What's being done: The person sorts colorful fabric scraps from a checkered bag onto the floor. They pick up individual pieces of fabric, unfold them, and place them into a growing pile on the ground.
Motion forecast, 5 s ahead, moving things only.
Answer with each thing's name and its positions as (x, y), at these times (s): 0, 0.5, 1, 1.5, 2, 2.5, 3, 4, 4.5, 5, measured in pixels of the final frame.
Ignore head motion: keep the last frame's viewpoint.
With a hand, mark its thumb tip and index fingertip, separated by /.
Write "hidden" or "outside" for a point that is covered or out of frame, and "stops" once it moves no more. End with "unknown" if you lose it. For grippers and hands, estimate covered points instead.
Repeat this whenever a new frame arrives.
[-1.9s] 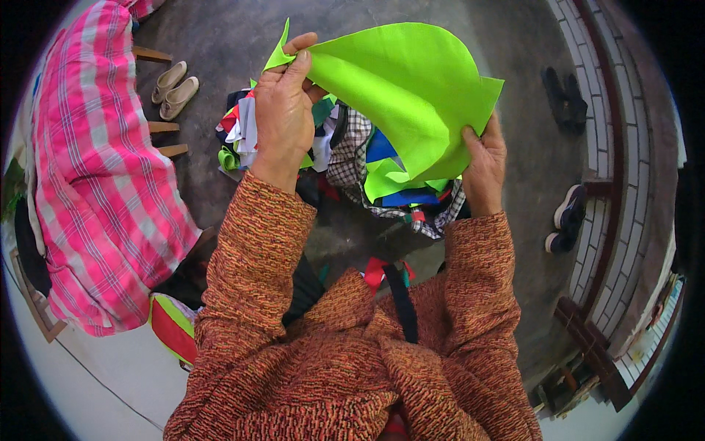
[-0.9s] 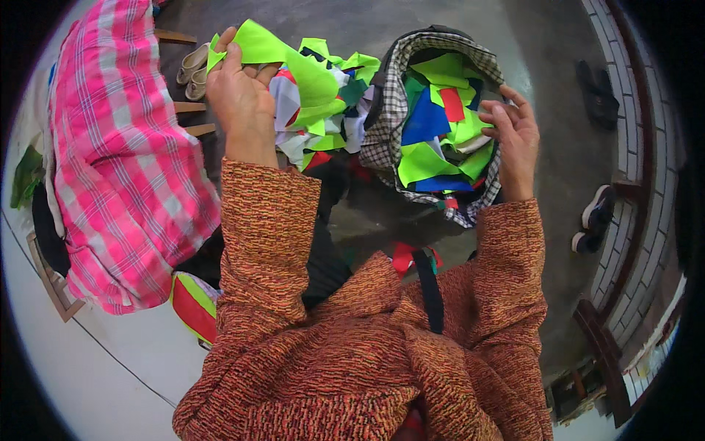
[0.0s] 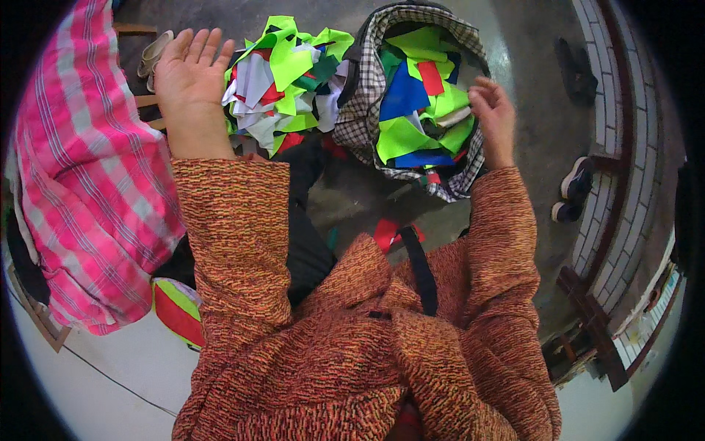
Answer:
bunch of blue, grey and red fabric scraps: (403, 94) (403, 94) (410, 117) (458, 98) (501, 94) (525, 118) (480, 61) (479, 73) (443, 70) (333, 37)
small neon green fabric piece: hidden hidden (434, 103) (510, 89) (520, 72) (519, 67) (529, 81) (496, 79) (485, 76) (519, 78)
left hand: (189, 29)/(198, 28) (213, 16)/(225, 15) (242, 5)/(260, 2) outside (471, 93)/(458, 69) (498, 112)/(480, 79) (423, 29)/(423, 25) (496, 104)/(472, 62) (425, 56)/(426, 32) (309, 2)/outside
right hand: (472, 94)/(479, 81) (404, 122)/(424, 93) (435, 137)/(428, 117) (481, 114)/(488, 100) (516, 113)/(519, 95) (543, 133)/(513, 94) (512, 109)/(526, 87) (537, 116)/(494, 59) (515, 108)/(473, 73) (515, 95)/(517, 63)

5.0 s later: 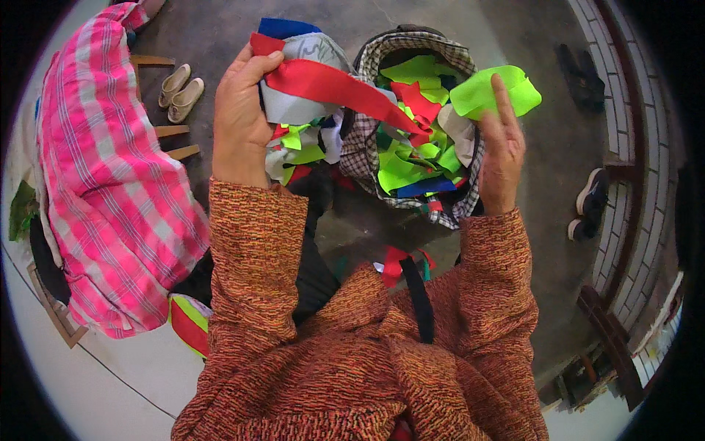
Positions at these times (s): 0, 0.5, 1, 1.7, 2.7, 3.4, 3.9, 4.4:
bunch of blue, grey and red fabric scraps: (308, 79) (310, 106) (321, 120) (365, 127) (268, 128) stops
small neon green fabric piece: (496, 93) (421, 98) (407, 105) hidden hidden hidden hidden hidden
bunch of neon green and white fabric scraps: hidden hidden hidden hidden (410, 156) (432, 128) (467, 110) (477, 94)
neon green fabric scrap: hidden hidden hidden hidden hidden (441, 160) (453, 134) (448, 125)
left hand: (278, 52)/(280, 36) (265, 71)/(297, 39) (283, 88)/(311, 46) (364, 122)/(370, 105) (273, 81)/(264, 65) (291, 75)/(281, 58) (325, 81)/(315, 61) (415, 124)/(403, 98)
right hand: (487, 113)/(494, 76) (379, 169)/(397, 105) (400, 130)/(392, 123) (425, 122)/(411, 98) (402, 148)/(413, 105) (457, 139)/(456, 124) (494, 128)/(492, 109) (505, 121)/(478, 104)

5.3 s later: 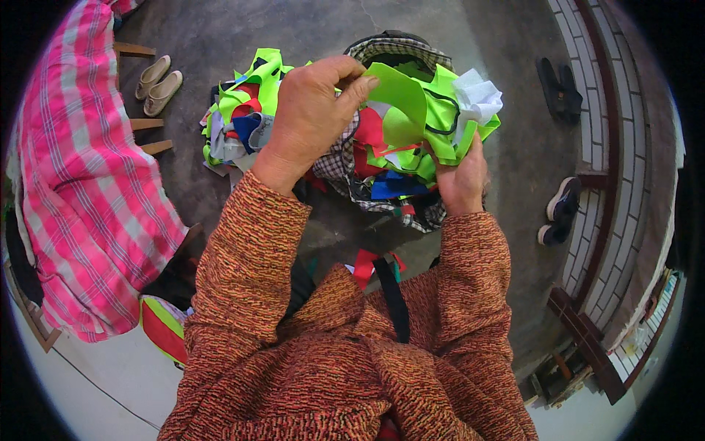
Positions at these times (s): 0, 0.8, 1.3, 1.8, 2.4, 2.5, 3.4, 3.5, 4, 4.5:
bunch of neon green and white fabric scraps: (457, 114) (439, 108) (442, 114) (447, 115) (449, 112) (450, 114) (439, 103) (440, 104) (427, 104) (420, 111)
neon green fabric scrap: (397, 101) (306, 74) (309, 95) stops
thin black fabric strip: (446, 112) (431, 115) (439, 117) (251, 40) (184, 68) (195, 56) (396, 105) hidden hidden hidden
pointed neon green fabric piece: hidden (412, 125) (426, 149) (432, 140) (439, 138) (439, 140) (418, 124) (413, 126) (283, 77) (249, 95)
left hand: (370, 79)/(357, 77) (317, 76)/(304, 54) (388, 119)/(389, 113) (211, 37)/(240, 28) (158, 55)/(171, 47) (182, 50)/(189, 42) (390, 147)/(388, 122) (376, 133)/(373, 118) (261, 65)/(270, 75) (203, 88)/(190, 85)
right hand: (475, 127)/(458, 111) (473, 133)/(456, 110) (483, 132)/(454, 109) (495, 131)/(463, 106) (492, 132)/(463, 111) (491, 130)/(460, 109) (420, 137)/(437, 110) (439, 128)/(440, 108) (447, 114)/(443, 99) (432, 118)/(437, 102)

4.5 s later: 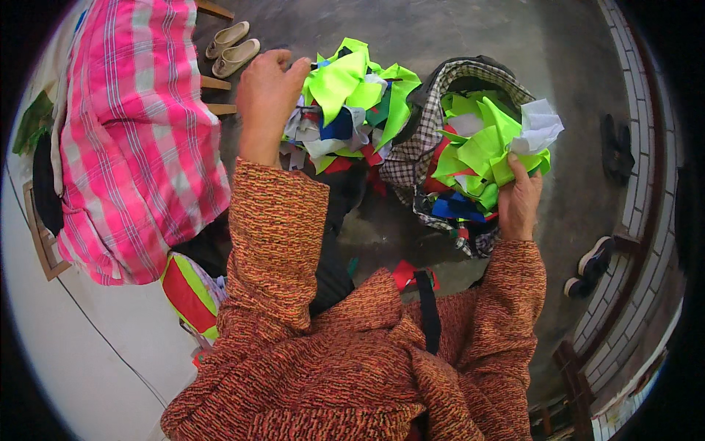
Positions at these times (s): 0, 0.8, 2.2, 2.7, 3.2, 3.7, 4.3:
bunch of neon green and white fabric scraps: (501, 143) (399, 97) (385, 105) stops
white fabric piece: hidden hidden hidden hidden (487, 142) (501, 151) (544, 175)
bunch of neon green and red fabric scraps: hidden hidden hidden (470, 161) (490, 170) (484, 177) (507, 119)
left hand: (303, 62)/(286, 55) (510, 142)/(518, 121) (470, 130)/(478, 100) (477, 232)/(486, 215) (465, 205)/(475, 183) (455, 169)/(462, 147) (540, 172)/(536, 157)
right hand: (514, 154)/(520, 140) (410, 160)/(415, 130) (502, 158)/(515, 151) (487, 149)/(514, 146) (448, 162)/(457, 159) (501, 183)/(508, 173) (507, 198)/(524, 189)

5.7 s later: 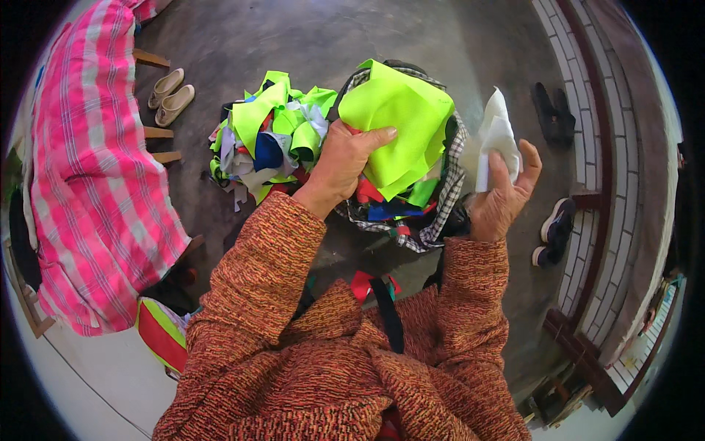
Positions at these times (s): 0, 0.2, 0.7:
white fabric piece: (497, 138) (453, 135) hidden
bunch of neon green and red fabric scraps: (397, 123) (403, 137) (420, 141)
left hand: (395, 132)/(394, 107) (409, 156)/(413, 127) (414, 173)/(418, 125)
right hand: (496, 156)/(517, 139) (461, 148)/(470, 125) (452, 142)/(444, 135)

